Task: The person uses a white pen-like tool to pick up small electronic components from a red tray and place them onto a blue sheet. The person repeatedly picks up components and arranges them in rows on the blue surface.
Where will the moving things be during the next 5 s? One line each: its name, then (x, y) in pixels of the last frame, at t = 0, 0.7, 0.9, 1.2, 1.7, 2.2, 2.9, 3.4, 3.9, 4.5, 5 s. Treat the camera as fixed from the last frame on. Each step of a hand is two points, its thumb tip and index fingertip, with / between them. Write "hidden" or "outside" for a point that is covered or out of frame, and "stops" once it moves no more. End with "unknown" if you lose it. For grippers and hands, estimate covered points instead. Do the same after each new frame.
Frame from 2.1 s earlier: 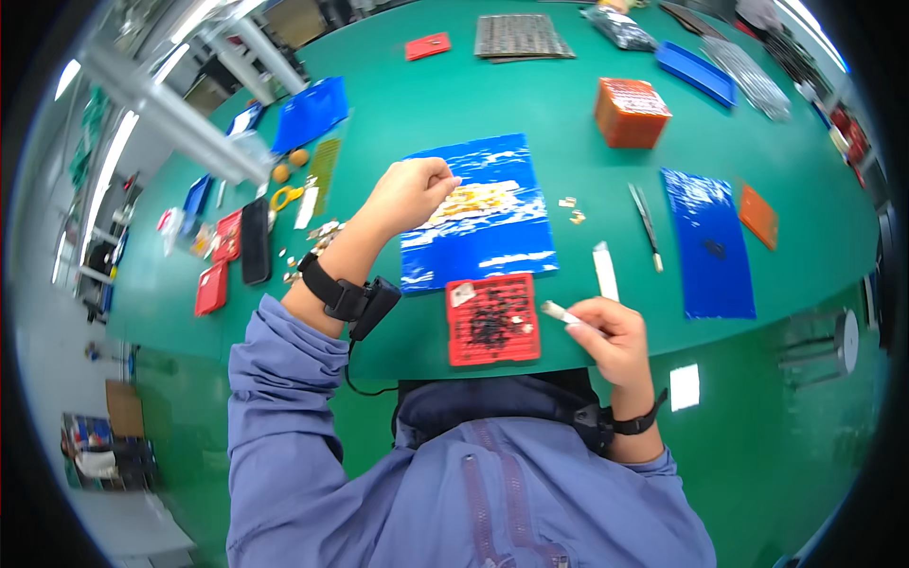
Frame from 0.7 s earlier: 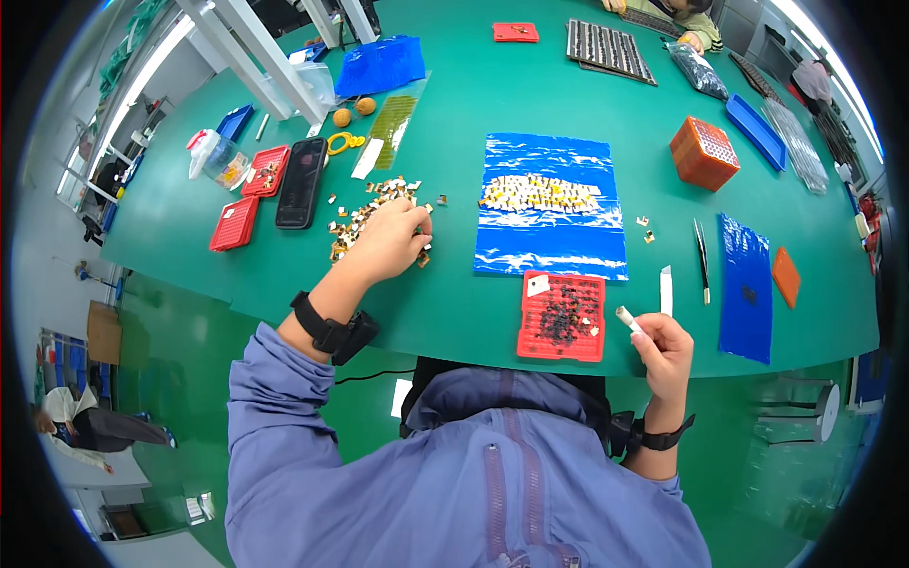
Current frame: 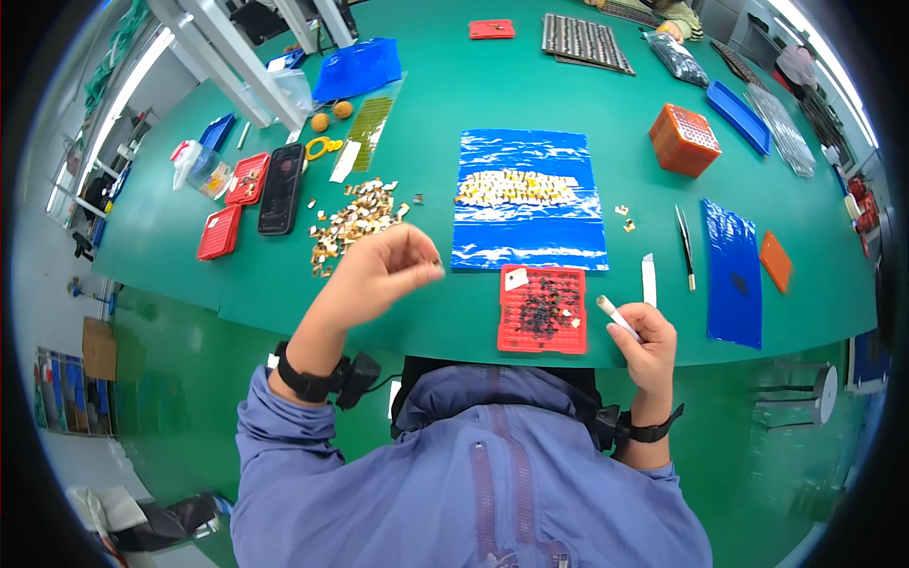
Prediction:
white pen-like tool: (619, 319) (557, 332) (560, 332) (554, 332) (556, 333) (566, 329) (589, 312) stops
small gold and white electronic component: (436, 264) (519, 325) (519, 326) (519, 325) (520, 326) (525, 322) (525, 309) (450, 261) (462, 202) stops
left hand: (437, 269)/(433, 262) (512, 305)/(513, 304) (513, 312)/(511, 307) (511, 311)/(513, 309) (514, 315)/(515, 314) (517, 308)/(517, 310) (519, 300)/(516, 305) (441, 254)/(438, 255) (458, 208)/(454, 203) (442, 196)/(434, 187) (397, 218)/(390, 213)
right hand: (614, 324)/(612, 319) (564, 330)/(555, 330) (562, 334)/(559, 329) (558, 339)/(559, 331) (565, 329)/(560, 331) (564, 328)/(561, 323) (583, 319)/(587, 311) (588, 323)/(590, 314) stops

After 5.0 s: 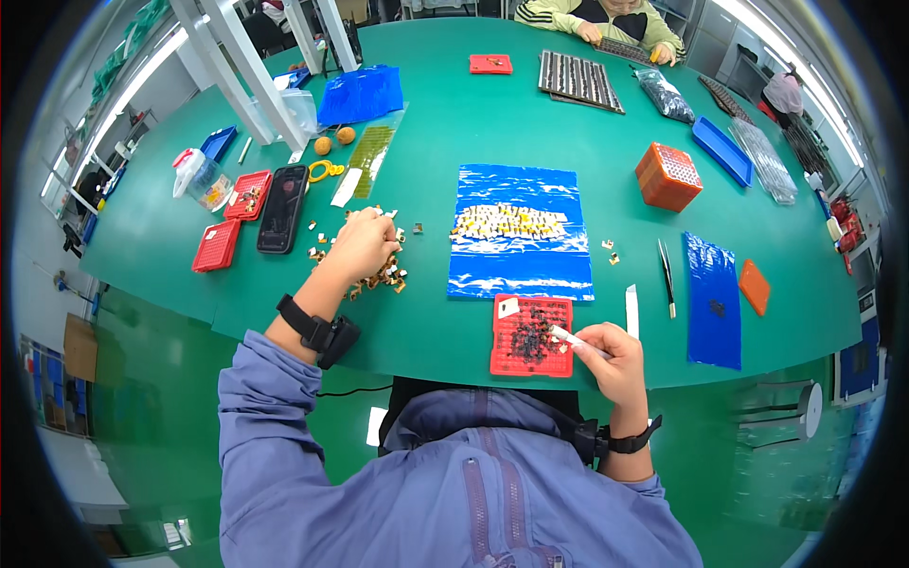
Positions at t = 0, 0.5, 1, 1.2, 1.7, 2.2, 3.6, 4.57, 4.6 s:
white pen-like tool: (578, 342) (579, 345) (562, 360) (553, 364) (555, 368) (548, 368) (550, 365) (546, 362) (543, 361)
small gold and white electronic component: hidden (400, 244) (522, 347) (527, 356) (518, 367) (519, 364) (519, 360) (513, 356) (513, 355)
left hand: (393, 246)/(387, 240) (394, 250)/(393, 245) (510, 345)/(522, 341) (514, 350)/(528, 347) (512, 361)/(509, 360) (510, 354)/(511, 356) (514, 351)/(512, 353) (508, 342)/(508, 345) (508, 342)/(508, 346)
right hand: (577, 346)/(579, 339) (575, 348)/(578, 339) (566, 360)/(560, 356) (558, 360)/(553, 359) (554, 368)/(552, 362) (549, 371)/(548, 362) (558, 357)/(550, 358) (550, 361)/(547, 354) (550, 361)/(546, 355)

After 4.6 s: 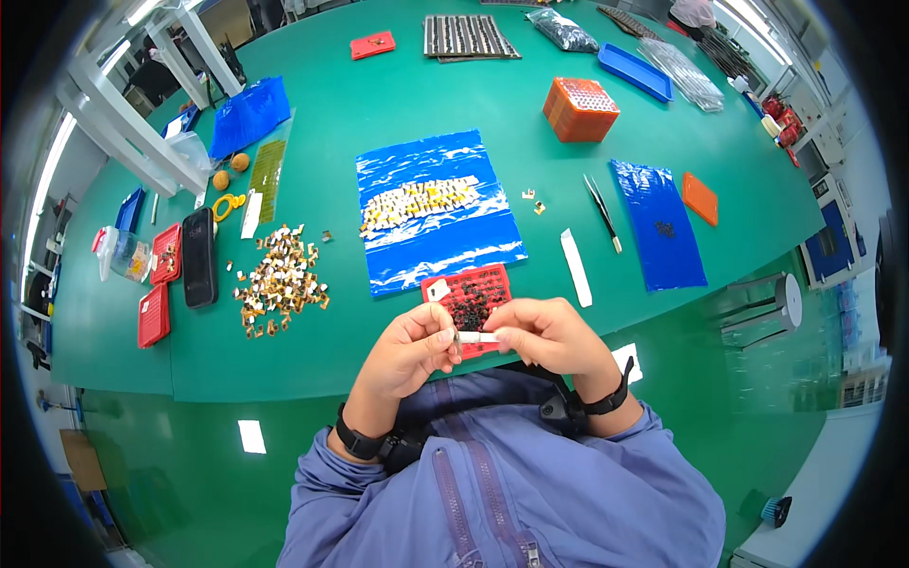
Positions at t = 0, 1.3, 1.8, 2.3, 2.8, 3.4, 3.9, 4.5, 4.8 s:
white pen-like tool: (490, 338) (528, 300) (532, 302) (534, 306) (535, 305) (538, 306) (535, 314) (531, 325) (503, 353)
small gold and white electronic component: (457, 339) (451, 329) (396, 331) (428, 350) (375, 224) (375, 229) (366, 235) (366, 235) hidden
small gold and white electronic component: hidden hidden hidden hidden hidden hidden hidden (366, 305) (469, 356)
left hand: (446, 329)/(448, 333) (439, 326)/(437, 323) (388, 338)/(388, 337) (402, 349)/(411, 352) (369, 229)/(360, 225) (371, 233)/(363, 225) (300, 267)/(294, 260) (360, 306)/(356, 304) (461, 354)/(460, 352)
right hand: (497, 336)/(491, 330) (528, 306)/(529, 298) (532, 307)/(534, 300) stops

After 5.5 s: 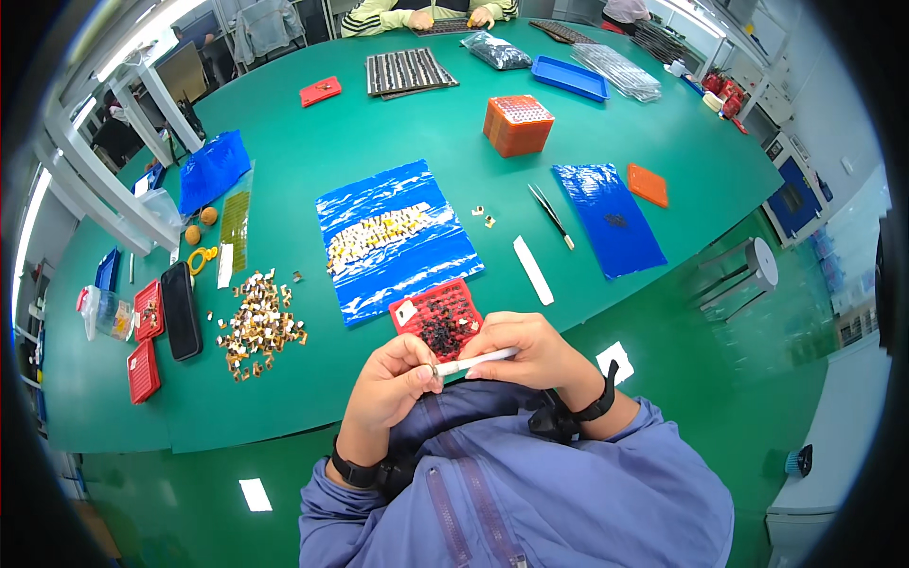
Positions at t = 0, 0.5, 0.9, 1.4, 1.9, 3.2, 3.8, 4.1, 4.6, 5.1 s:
white pen-like tool: (474, 361) (460, 347) (459, 346) (464, 346) (467, 346) (485, 314) (489, 324) (487, 326) (489, 325) (487, 318)
small gold and white electronic component: (433, 371) (425, 353) (425, 355) (424, 353) (427, 357) (390, 356) (343, 262) (347, 264) hidden hidden
left hand: (425, 368)/(424, 364) (414, 347)/(414, 348) (414, 348)/(415, 348) (415, 348)/(415, 349) (417, 350)/(418, 351) (381, 351)/(381, 349) (340, 266)/(332, 263) (342, 268)/(337, 263) (287, 269)/(280, 260) (285, 283)/(280, 283)
right hand: (473, 370)/(468, 360) (463, 344)/(463, 345) (463, 344)/(461, 343) (465, 347)/(462, 341) (467, 347)/(461, 340) (487, 319)/(486, 314) (488, 325)/(488, 320) (488, 328)/(486, 320) (489, 326)/(489, 321) (491, 319)/(490, 314)

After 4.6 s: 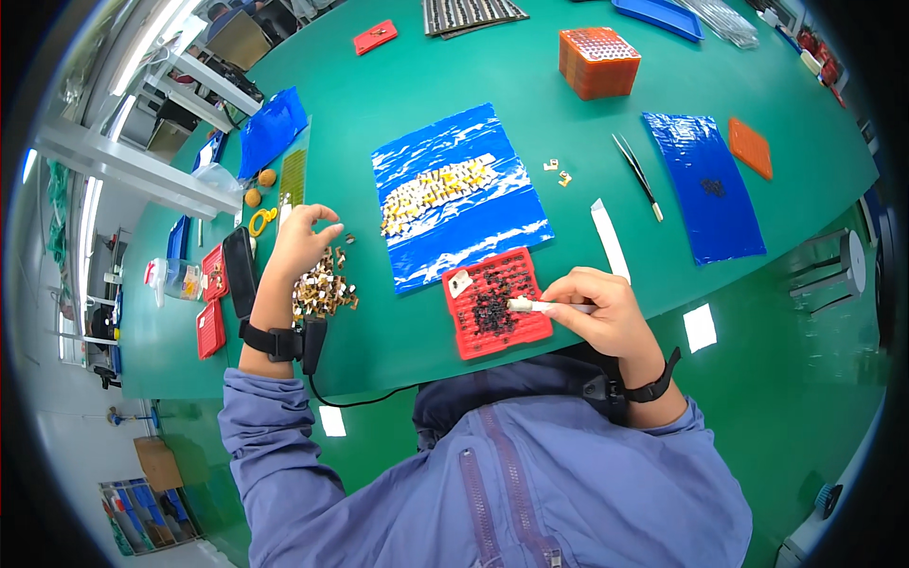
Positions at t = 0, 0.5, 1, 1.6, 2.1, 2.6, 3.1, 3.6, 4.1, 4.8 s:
white pen-like tool: (550, 307) (550, 296) (577, 276) (577, 271) (572, 283) (535, 317) (521, 311) (522, 313) (525, 313) (515, 316)
small gold and white electronic component: hidden hidden hidden (328, 248) (334, 282) (460, 324) (475, 316) (480, 318) (481, 316) (474, 319)
left hand: (342, 229)/(335, 219) (339, 245)/(335, 244) (346, 267)/(342, 260) (326, 253)/(321, 252) (336, 289)/(338, 276) (451, 319)/(453, 312) (465, 316)/(461, 305) (470, 317)/(469, 309) (470, 314)/(470, 306) (464, 311)/(462, 310)
right hand: (548, 308)/(550, 302) (554, 298)/(553, 292) (581, 277)/(579, 273) (582, 273)/(579, 266) (564, 289)/(564, 276) (538, 319)/(529, 313) (518, 308)/(516, 306) (520, 317)/(521, 315) (528, 312)/(520, 305) (523, 310)/(516, 309)

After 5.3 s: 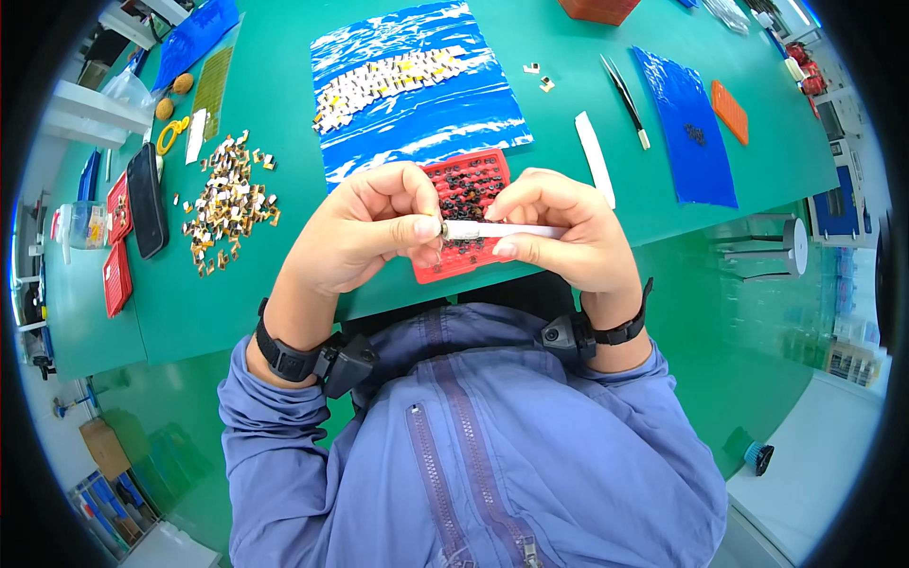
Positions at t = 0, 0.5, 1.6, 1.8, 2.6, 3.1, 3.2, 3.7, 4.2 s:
white pen-like tool: (501, 230) (500, 229) (526, 209) (528, 208) (530, 208) (531, 207) (533, 208) (497, 269) (520, 262)
small gold and white electronic component: (442, 230) (441, 227) (334, 111) (348, 118) hidden hidden hidden hidden hidden
small gold and white electronic component: hidden hidden hidden hidden hidden hidden (293, 184) (411, 267) (467, 270)
left hand: (428, 218)/(427, 217) (429, 217)/(427, 215) (331, 111)/(324, 108) (342, 118)/(335, 112) (266, 181)/(259, 172) (283, 189)/(274, 186) (287, 187)/(277, 182) (396, 268)/(395, 261) (454, 263)/(451, 259)
right hand: (502, 229)/(493, 224) (501, 226)/(492, 220) (525, 211)/(522, 204) (529, 213)/(524, 205) (526, 210)/(524, 203) (527, 212)/(524, 201) (529, 211)/(525, 200) (494, 273)/(486, 260) (517, 264)/(510, 253)

